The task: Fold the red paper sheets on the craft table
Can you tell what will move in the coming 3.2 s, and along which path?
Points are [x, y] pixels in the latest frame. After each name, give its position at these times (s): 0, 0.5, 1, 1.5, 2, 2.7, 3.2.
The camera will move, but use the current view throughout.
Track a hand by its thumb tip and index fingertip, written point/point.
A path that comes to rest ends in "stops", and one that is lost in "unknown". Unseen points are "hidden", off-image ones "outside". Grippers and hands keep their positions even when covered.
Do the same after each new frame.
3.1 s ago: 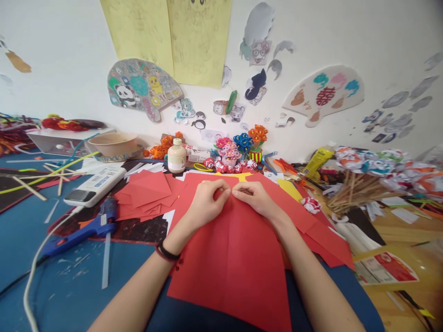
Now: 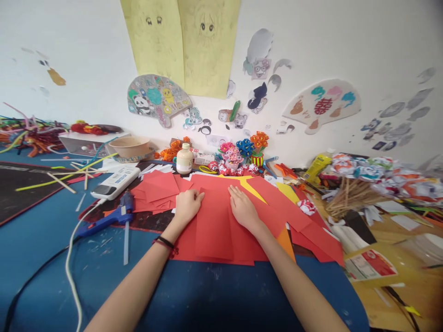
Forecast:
creased red paper sheet: [229, 218] [228, 217] [225, 212] [225, 211] [223, 203] [222, 202] [217, 201]
left hand: [202, 193]/[198, 202] [204, 196]/[195, 206] [202, 198]/[195, 205] [200, 199]/[193, 208] [201, 195]/[195, 202] [201, 209]/[187, 214] [195, 204]/[180, 210]
right hand: [232, 198]/[228, 189] [234, 198]/[230, 189] [229, 201]/[225, 191] [231, 200]/[227, 191] [226, 205]/[224, 193] [226, 218]/[226, 194] [227, 222]/[226, 195]

